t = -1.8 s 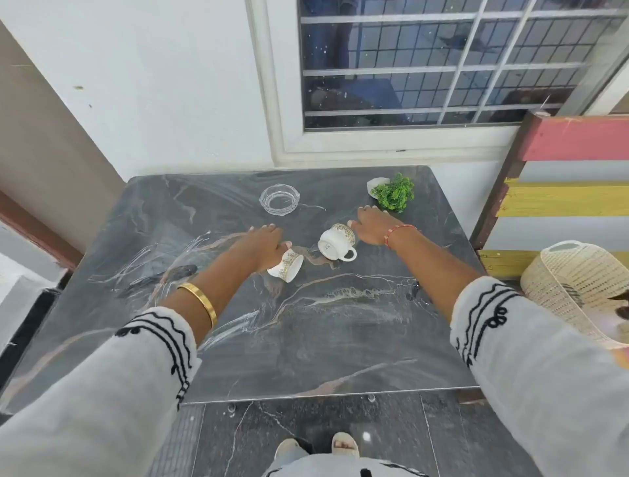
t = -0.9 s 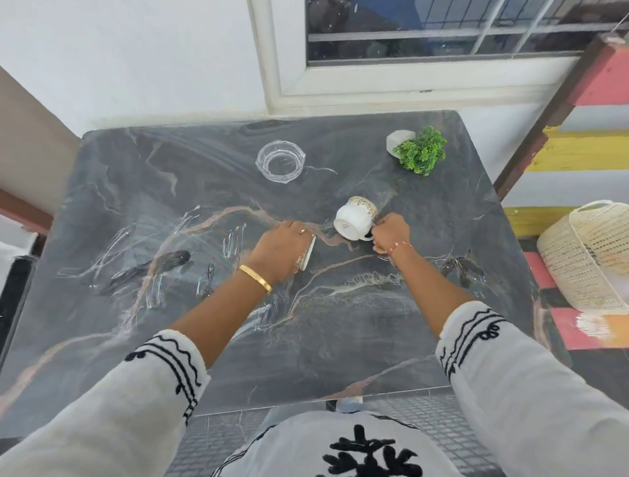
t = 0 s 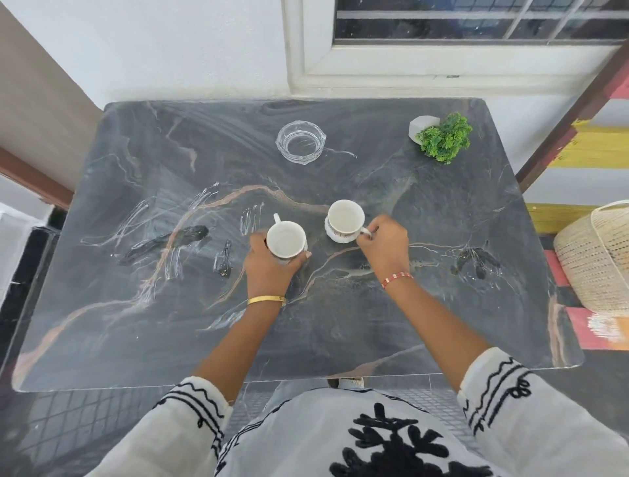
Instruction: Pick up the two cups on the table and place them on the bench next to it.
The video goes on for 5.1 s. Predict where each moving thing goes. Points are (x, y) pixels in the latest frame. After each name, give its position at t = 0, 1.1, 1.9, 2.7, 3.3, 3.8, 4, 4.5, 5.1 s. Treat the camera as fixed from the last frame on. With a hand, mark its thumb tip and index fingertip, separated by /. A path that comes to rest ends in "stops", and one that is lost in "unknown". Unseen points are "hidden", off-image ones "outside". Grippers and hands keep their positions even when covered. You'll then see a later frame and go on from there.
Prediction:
white patterned cup: (286, 241) (297, 254) (418, 230) outside outside outside outside outside outside
white patterned cup: (345, 220) (343, 224) (471, 241) outside outside outside outside outside outside
left hand: (310, 255)/(272, 240) (273, 241)/(272, 250) (389, 220)/(400, 236) outside outside outside outside outside outside
right hand: (367, 233)/(372, 233) (354, 242)/(348, 255) (483, 259)/(473, 274) outside outside outside outside outside outside

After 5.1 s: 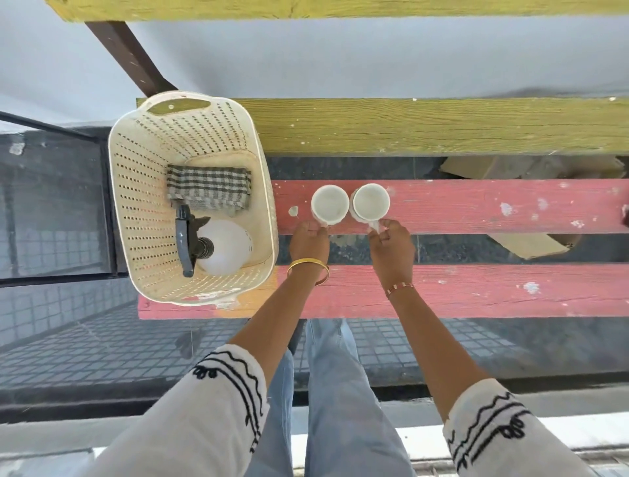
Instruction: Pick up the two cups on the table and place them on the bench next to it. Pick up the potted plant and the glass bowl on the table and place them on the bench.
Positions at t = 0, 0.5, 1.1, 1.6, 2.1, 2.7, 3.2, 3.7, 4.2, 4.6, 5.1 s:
left hand: (325, 224)/(322, 225) (245, 238)/(260, 220) outside outside outside outside outside outside outside outside outside
right hand: (370, 228)/(379, 220) (303, 236)/(313, 210) outside outside outside outside outside unknown

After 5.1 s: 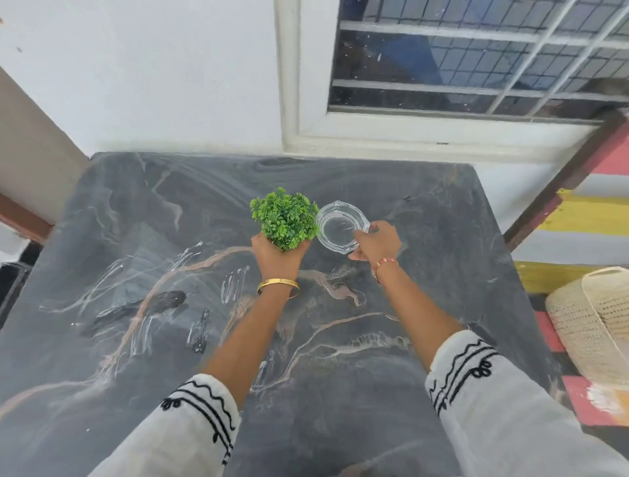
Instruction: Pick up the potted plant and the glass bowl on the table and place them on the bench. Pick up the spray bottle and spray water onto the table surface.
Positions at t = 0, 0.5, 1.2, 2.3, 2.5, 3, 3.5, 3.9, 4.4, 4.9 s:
small green potted plant: (285, 219) (556, 321) outside outside outside outside outside stops
clear glass bowl: (341, 227) (621, 351) outside outside outside outside outside stops
left hand: (312, 237)/(300, 224) (588, 356)/(587, 351) outside outside outside outside outside outside outside outside
right hand: (356, 236)/(364, 229) (626, 356)/(628, 348) outside outside outside outside outside outside outside outside

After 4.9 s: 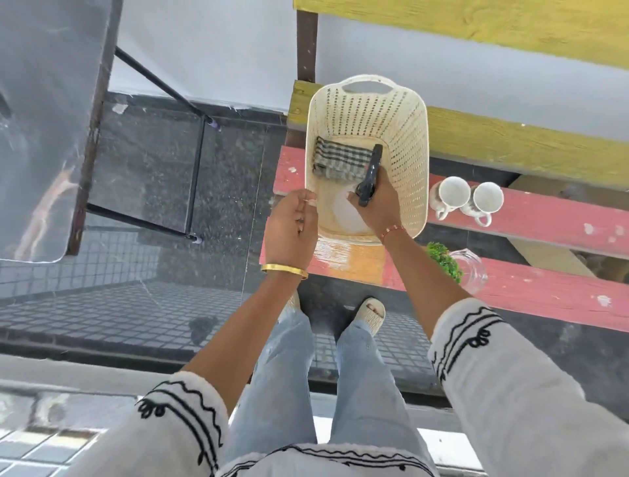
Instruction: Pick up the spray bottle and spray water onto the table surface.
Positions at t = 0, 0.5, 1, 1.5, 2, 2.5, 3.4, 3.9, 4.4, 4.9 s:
white spray bottle with black nozzle: (354, 204) (349, 161) (284, 161) (36, 115) outside outside outside outside outside outside
left hand: (306, 203)/(313, 195) (270, 122)/(280, 116) (156, 42)/(175, 31) outside outside outside outside outside outside outside
right hand: (351, 194)/(365, 172) (354, 104)/(358, 103) outside/(250, 42) outside outside outside outside outside outside outside

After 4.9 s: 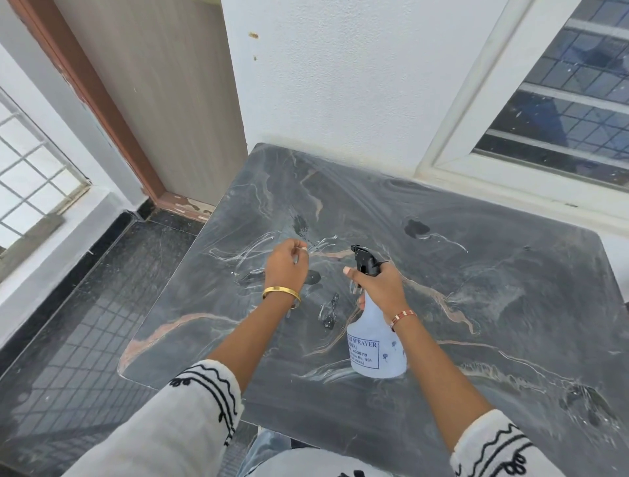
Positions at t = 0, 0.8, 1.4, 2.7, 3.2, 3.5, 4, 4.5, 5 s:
white spray bottle with black nozzle: (375, 334) (381, 335) (413, 326) (486, 358) (493, 364) (505, 367) (536, 364) (517, 367) (407, 380)
left hand: (301, 248)/(305, 247) (315, 250)/(319, 250) (345, 252)/(350, 255) (422, 272)/(426, 276) (442, 282)/(446, 287) (465, 289)/(468, 294) (518, 294)/(521, 297) (467, 281)/(470, 284) (342, 276)/(346, 278)
right hand: (345, 268)/(357, 275) (357, 289)/(364, 281) (390, 266)/(405, 275) (476, 289)/(490, 306) (505, 299)/(510, 309) (530, 303)/(531, 314) (563, 305)/(564, 318) (515, 320)/(507, 312) (377, 332)/(372, 323)

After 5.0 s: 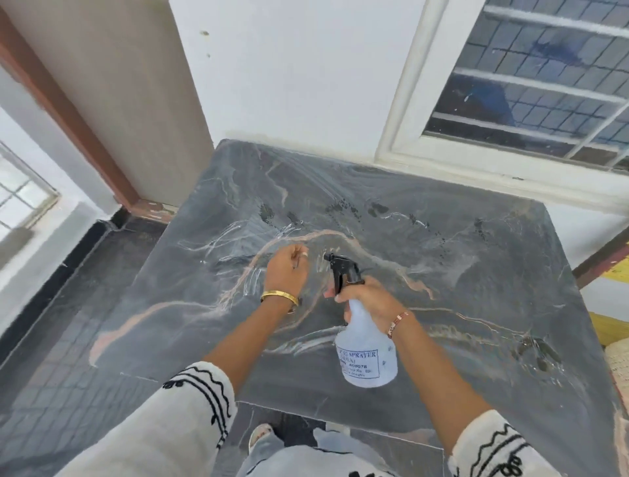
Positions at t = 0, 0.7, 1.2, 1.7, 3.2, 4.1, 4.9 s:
white spray bottle with black nozzle: (365, 341) (303, 353) (323, 384) (356, 423) outside outside outside
left hand: (302, 253)/(306, 256) (179, 292)/(185, 286) (197, 285)/(204, 280) (256, 290)/(261, 291) (465, 373)/(468, 374) (571, 408)/(572, 408) outside
right hand: (336, 301)/(331, 293) (248, 313)/(262, 309) (259, 338)/(278, 336) (311, 358)/(324, 354) (539, 450)/(557, 459) outside outside

